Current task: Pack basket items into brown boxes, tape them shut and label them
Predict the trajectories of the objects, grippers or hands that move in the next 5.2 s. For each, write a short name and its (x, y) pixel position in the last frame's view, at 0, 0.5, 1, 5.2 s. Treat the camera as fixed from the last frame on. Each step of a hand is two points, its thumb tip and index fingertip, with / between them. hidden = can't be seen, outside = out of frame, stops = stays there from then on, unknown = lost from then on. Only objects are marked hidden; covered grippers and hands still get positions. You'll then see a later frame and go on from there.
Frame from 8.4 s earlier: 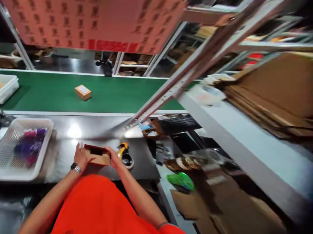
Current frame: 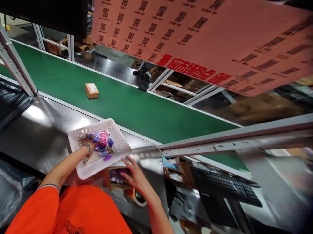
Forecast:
small brown cardboard box: (117, 177) (117, 177) (117, 177) (109, 186)
bunch of purple, blue and pink packets: (101, 141) (100, 142) (98, 148) (110, 185)
left hand: (92, 155)/(100, 142) (94, 147)/(98, 143) (95, 147)/(97, 146) (101, 179)/(103, 168)
right hand: (122, 174)/(119, 158) (102, 156)/(97, 136) unknown

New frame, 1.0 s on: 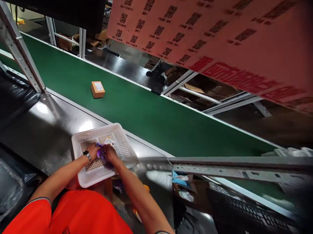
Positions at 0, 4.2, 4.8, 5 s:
small brown cardboard box: (116, 189) (110, 195) (109, 191) (112, 193)
bunch of purple, blue and pink packets: (101, 153) (111, 197) (111, 197) hidden
left hand: (98, 151)/(100, 150) (102, 188)/(105, 176) (102, 197)/(103, 180) unknown

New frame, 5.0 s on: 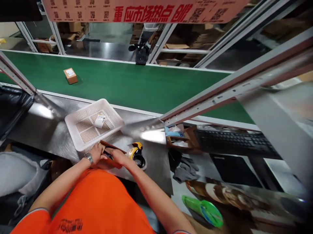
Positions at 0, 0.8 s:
right hand: (108, 157)/(100, 152) (111, 163)/(111, 152)

